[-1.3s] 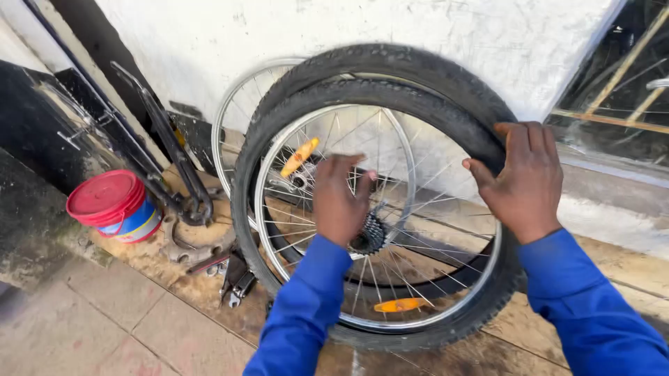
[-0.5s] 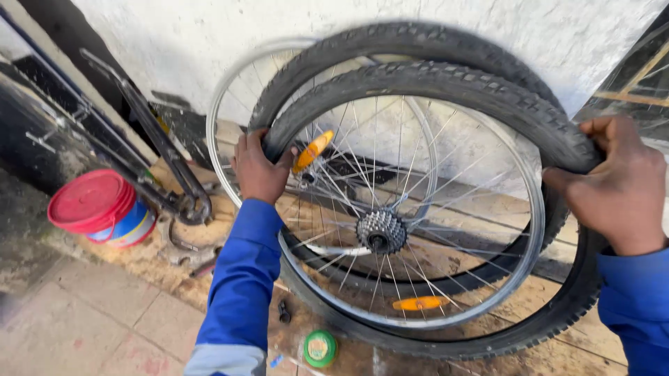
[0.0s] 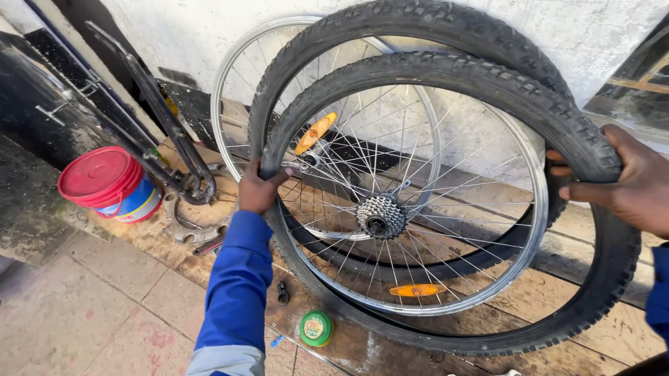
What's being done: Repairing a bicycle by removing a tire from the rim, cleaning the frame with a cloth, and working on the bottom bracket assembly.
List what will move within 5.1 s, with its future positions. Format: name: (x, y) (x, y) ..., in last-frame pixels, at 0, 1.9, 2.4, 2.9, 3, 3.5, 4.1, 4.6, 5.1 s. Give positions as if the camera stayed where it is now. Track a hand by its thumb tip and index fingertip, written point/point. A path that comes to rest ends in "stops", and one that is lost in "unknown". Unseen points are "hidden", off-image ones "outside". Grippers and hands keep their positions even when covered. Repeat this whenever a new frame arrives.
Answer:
spoked rear wheel with cassette and orange reflectors: (402, 204) outside outside outside outside outside outside outside outside
black knobby bicycle tire: (450, 204) outside outside outside outside outside outside outside outside
left hand: (292, 171)/(267, 155) outside outside outside outside outside outside outside outside
right hand: (564, 190)/(566, 140) outside outside outside outside outside outside outside outside

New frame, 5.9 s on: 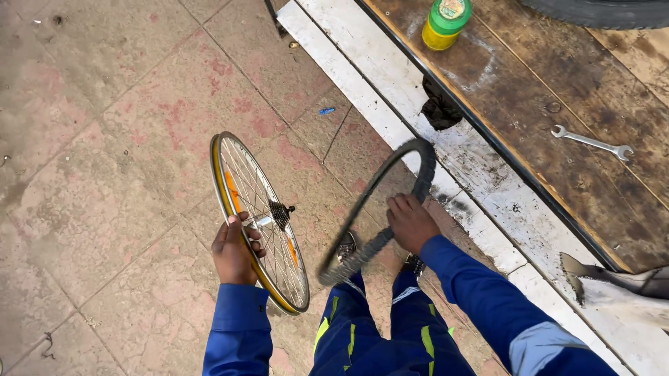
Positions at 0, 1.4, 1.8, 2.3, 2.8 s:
spoked rear wheel with cassette and orange reflectors: (261, 221) (405, 203) (419, 217) (413, 207) (413, 202)
black knobby bicycle tire: (378, 212) (435, 201) (451, 203) (445, 202) (440, 212)
left hand: (233, 218)/(247, 215) (433, 211)/(444, 197) (447, 218)/(444, 202) (428, 213)/(464, 212) (425, 213)/(468, 220)
right hand: (394, 227)/(394, 213) (452, 241)/(474, 212) (468, 250)/(482, 239) (461, 255)/(475, 236) (474, 286)/(491, 258)

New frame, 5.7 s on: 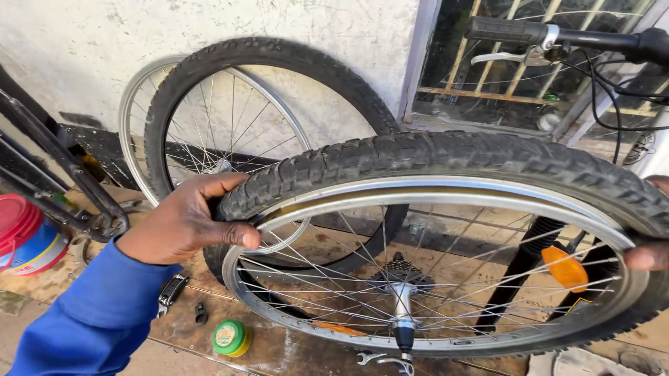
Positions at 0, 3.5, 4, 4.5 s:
spoked rear wheel with cassette and orange reflectors: (418, 274) (406, 282) (422, 268) (406, 261)
black knobby bicycle tire: (439, 240) (415, 251) (428, 239) (418, 235)
left hand: (261, 241)/(278, 200) (374, 206)/(359, 120) (274, 216)/(264, 181) (372, 188)/(353, 83)

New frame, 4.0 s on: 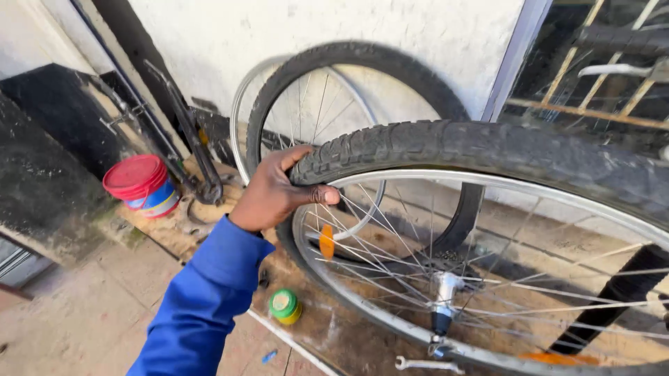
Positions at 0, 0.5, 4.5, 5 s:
spoked rear wheel with cassette and orange reflectors: (470, 272) (454, 265) hidden (534, 293)
black knobby bicycle tire: (481, 245) (471, 242) hidden (543, 293)
left hand: (340, 197)/(338, 168) (430, 182)/(428, 88) (534, 292)/(506, 245) (369, 239)/(366, 226)

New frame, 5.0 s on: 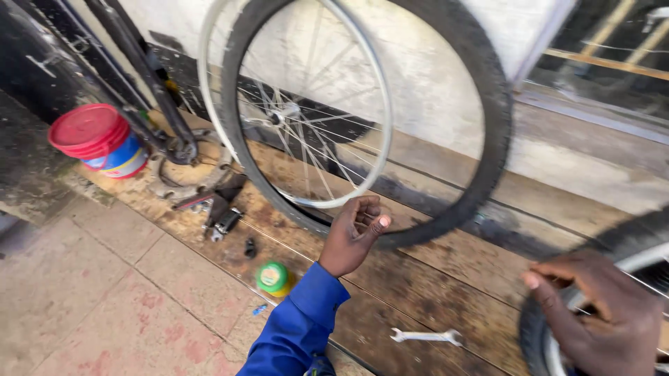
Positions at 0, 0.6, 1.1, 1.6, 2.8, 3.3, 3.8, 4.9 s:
black knobby bicycle tire: (366, 110) (363, 105) (361, 113) (328, 106) (362, 130) (363, 136) (371, 150) (344, 171)
silver spoked front wheel: (293, 99) (293, 99) (293, 99) (293, 99) (387, 103) (364, 135) (352, 155) (330, 171)
left hand: (385, 220)/(379, 202) (237, 34)/(216, 21) (246, 33)/(231, 12) (239, 6)/outside (375, 78)/outside (362, 80)/outside (326, 45)/(322, 1) (331, 131)/(352, 49)
right hand: (526, 273)/(536, 268) (461, 83)/(496, 62) (453, 115)/(494, 83) (413, 69)/(389, 99) (467, 20)/(486, 35) (428, 51)/(426, 56) (472, 77)/(455, 72) (430, 217)/(447, 142)

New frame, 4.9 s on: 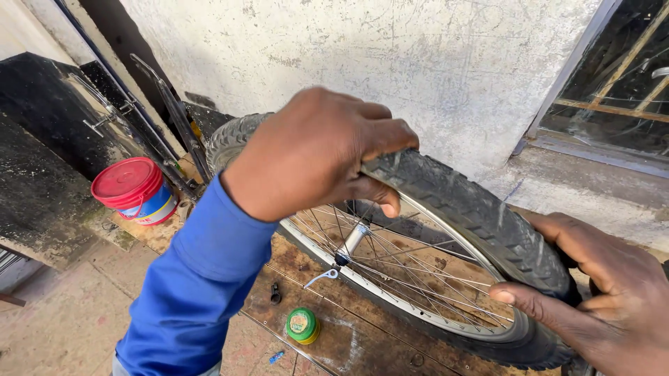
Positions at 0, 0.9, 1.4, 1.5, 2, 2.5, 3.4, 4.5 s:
black knobby bicycle tire: (397, 240) (431, 216) (400, 200) (400, 200) (403, 197) (405, 198) (406, 196) (393, 171)
silver spoked front wheel: (376, 235) (402, 220) (393, 216) (392, 213) (395, 212) (395, 213) (398, 216) (380, 188)
left hand: (395, 212)/(414, 140) (331, 128)/(315, 96) (346, 138)/(332, 123) (346, 134)/(328, 113) (365, 130)/(345, 104) (372, 115)/(358, 91) (394, 113)/(386, 84) (351, 122)/(318, 85)
right hand: (495, 291)/(502, 214) (544, 259)/(565, 225) (467, 159)/(534, 105) (470, 157)/(528, 103) (436, 148)/(475, 70) (407, 114)/(456, 81) (430, 145)/(462, 88) (538, 165)/(571, 102)

